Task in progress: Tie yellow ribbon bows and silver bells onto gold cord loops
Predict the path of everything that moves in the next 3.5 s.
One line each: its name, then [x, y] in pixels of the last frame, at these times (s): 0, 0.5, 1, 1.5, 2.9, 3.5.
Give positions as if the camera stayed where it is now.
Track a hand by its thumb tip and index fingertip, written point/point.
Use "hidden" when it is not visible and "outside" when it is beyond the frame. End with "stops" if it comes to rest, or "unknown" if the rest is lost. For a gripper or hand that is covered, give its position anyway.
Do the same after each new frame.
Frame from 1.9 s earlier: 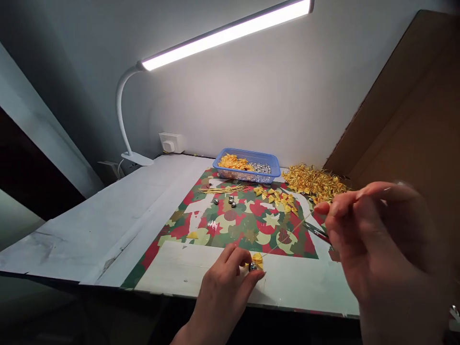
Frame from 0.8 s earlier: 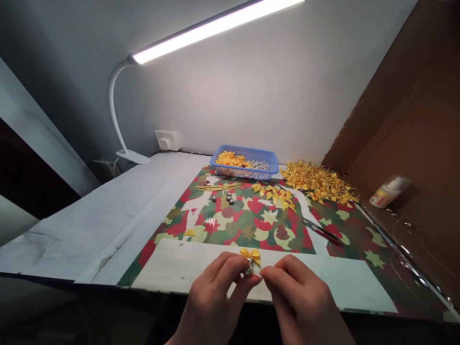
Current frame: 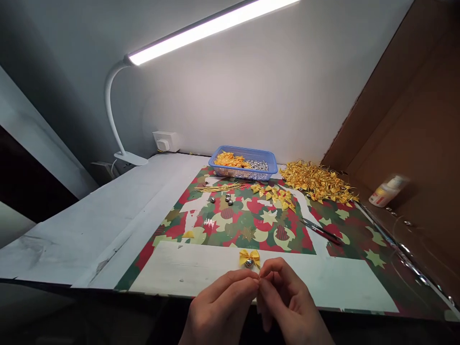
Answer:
yellow ribbon bow: [249, 257] [249, 257] [249, 257] [255, 255] [249, 257] [260, 258]
silver bell: [252, 277] [238, 268] [210, 208] [216, 200] stops
sewing needle with thread: [281, 258] [313, 226] hidden hidden [373, 212] [313, 227]
left hand: [247, 291]/[264, 291] [237, 271]/[240, 270] [214, 212]/[216, 210] [247, 260]/[258, 264] [234, 262]/[247, 264] [242, 267]/[258, 262]
right hand: [262, 273]/[257, 284] [317, 210]/[319, 215] [360, 204]/[360, 208] [436, 193]/[452, 178] [408, 198]/[421, 185] [325, 225]/[321, 220]

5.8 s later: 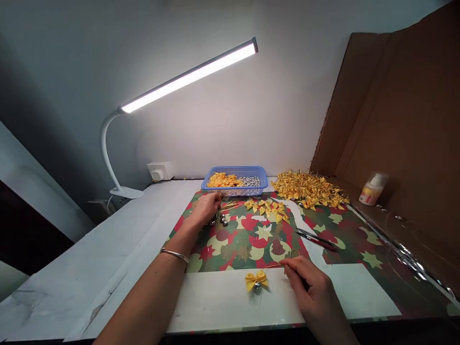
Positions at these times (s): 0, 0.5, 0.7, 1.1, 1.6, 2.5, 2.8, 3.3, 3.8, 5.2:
gold cord strip: [222, 198] [236, 192] [237, 241] [238, 293] [244, 309] [247, 331] [249, 331] [253, 331] [251, 343] [255, 341]
sewing needle with thread: [275, 265] [278, 265] [279, 263] [271, 285] [260, 279] hidden hidden hidden hidden hidden
left hand: [225, 201]/[224, 195] [238, 196]/[237, 196] [254, 247]/[249, 252] [246, 304]/[244, 329] [244, 305]/[242, 335] [248, 325]/outside [253, 324]/outside [253, 325]/outside [252, 334]/outside [248, 316]/[257, 340]
right hand: [287, 265]/[277, 268] [288, 261]/[277, 262] [277, 270]/[263, 277] [276, 274]/[267, 284] [270, 307]/[250, 282] [257, 329]/[240, 301] [257, 332]/[240, 306] [266, 333]/[252, 303] [261, 334]/[245, 332] [266, 315]/[265, 340]

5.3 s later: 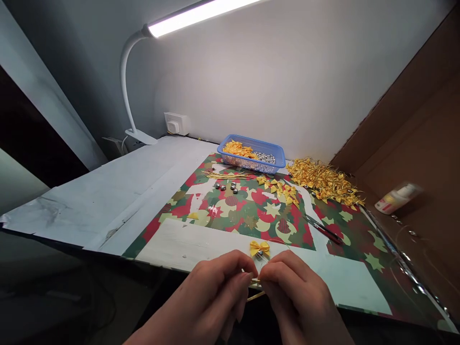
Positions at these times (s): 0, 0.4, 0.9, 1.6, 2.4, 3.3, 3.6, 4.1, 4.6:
yellow ribbon bow: [259, 248] [259, 248] [259, 248] [259, 248] [264, 246] [272, 261] [274, 259] [276, 256] [277, 255]
gold cord strip: [256, 295] [259, 291] [257, 289] [258, 287] [266, 265] [276, 281] [274, 281] [276, 282] hidden
left hand: [256, 271]/[255, 296] [266, 280]/[255, 304] [258, 278]/[257, 300] [258, 278]/[260, 307] [258, 244]/[260, 252] [274, 255]/[282, 268] [273, 259]/[280, 265] [273, 261]/[280, 272] [274, 263]/[281, 273]
right hand: [269, 277]/[265, 296] [263, 282]/[267, 302] [268, 274]/[263, 290] [272, 278]/[264, 292] [281, 255]/[277, 268] [288, 261]/[280, 273] stops

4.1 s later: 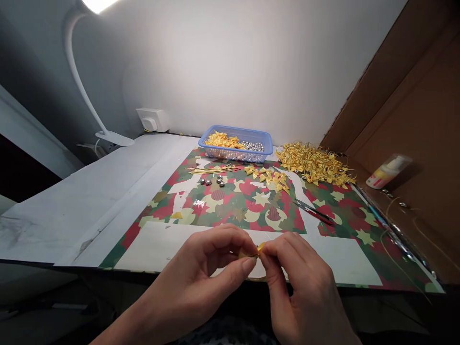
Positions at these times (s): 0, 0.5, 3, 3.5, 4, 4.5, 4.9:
yellow ribbon bow: [257, 251] [258, 250] [240, 272] [237, 265] stops
gold cord strip: [257, 279] hidden [231, 311] [236, 292] [235, 295] [235, 299] [236, 301]
left hand: [252, 257]/[261, 267] [255, 259]/[262, 269] [246, 265]/[231, 265] [242, 262]/[227, 260] [243, 263]/[228, 262] [242, 262]/[229, 260] [245, 266]/[228, 263]
right hand: [272, 257]/[264, 269] [269, 257]/[261, 269] [269, 290]/[251, 281] [266, 282]/[251, 272] [265, 279]/[249, 273] [267, 281]/[250, 275] [268, 282]/[249, 277]

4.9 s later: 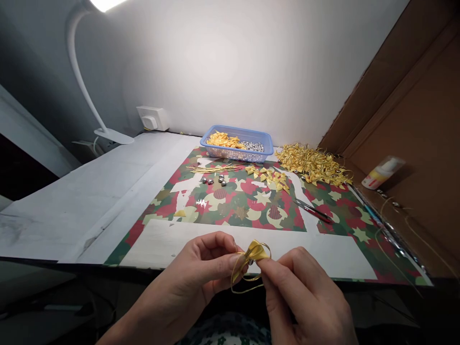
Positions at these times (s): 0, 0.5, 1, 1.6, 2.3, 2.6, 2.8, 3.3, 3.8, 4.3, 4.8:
yellow ribbon bow: [249, 256] [248, 261] [247, 264] [248, 265] [249, 267] [247, 269] [246, 269] [249, 265] [251, 262] stops
silver bell: [251, 263] [250, 268] [249, 272] [250, 272] [251, 276] [251, 279] [251, 281] [252, 278] [253, 276] [251, 278] [250, 274]
gold cord strip: [244, 290] [242, 294] [242, 294] [242, 294] [242, 292] [240, 296] [238, 298] [240, 295] [242, 295] [239, 295] [235, 295]
sewing needle with thread: [240, 248] [240, 253] [241, 257] [241, 256] [242, 258] hidden hidden hidden hidden hidden hidden
left hand: [252, 258]/[236, 257] [249, 263]/[236, 259] [247, 266]/[236, 260] [248, 268]/[235, 261] [252, 269]/[236, 266] [250, 275]/[236, 270] [251, 273]/[238, 268] [249, 271]/[246, 264] [252, 265]/[248, 270] [248, 270]/[243, 267] [254, 266]/[246, 264]
right hand: [273, 274]/[256, 269] [271, 268]/[256, 272] [276, 272]/[258, 279] [269, 269]/[257, 279] [272, 270]/[257, 274] [268, 271]/[254, 274] [268, 275]/[254, 278] [270, 275]/[252, 274] [267, 270]/[254, 276] [265, 271]/[252, 276] [266, 268]/[258, 261]

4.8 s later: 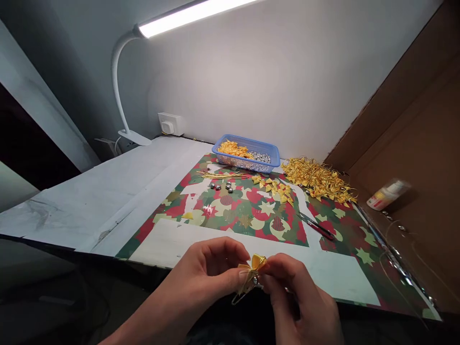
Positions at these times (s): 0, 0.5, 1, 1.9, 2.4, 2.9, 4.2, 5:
yellow ribbon bow: [254, 266] [259, 264] [264, 261] [289, 298] [258, 265] [249, 269] [247, 268] [247, 263]
gold cord strip: [240, 298] [252, 284] [265, 304] outside [261, 300] [251, 311] [243, 299] [240, 298]
sewing needle with thread: hidden hidden [248, 240] [258, 145] [338, 119] hidden [267, 249] [259, 257]
left hand: [260, 272]/[252, 269] [257, 260]/[253, 263] [265, 261]/[255, 259] [283, 306]/[270, 276] [257, 267]/[251, 249] [254, 265]/[254, 260] [248, 266]/[250, 280] [250, 274]/[251, 285]
right hand: [270, 275]/[264, 268] [263, 259]/[250, 269] [236, 199]/[240, 205] [257, 124]/[257, 129] [333, 131]/[349, 115] [255, 267]/[257, 277] [251, 246]/[264, 281] [260, 286]/[238, 275]

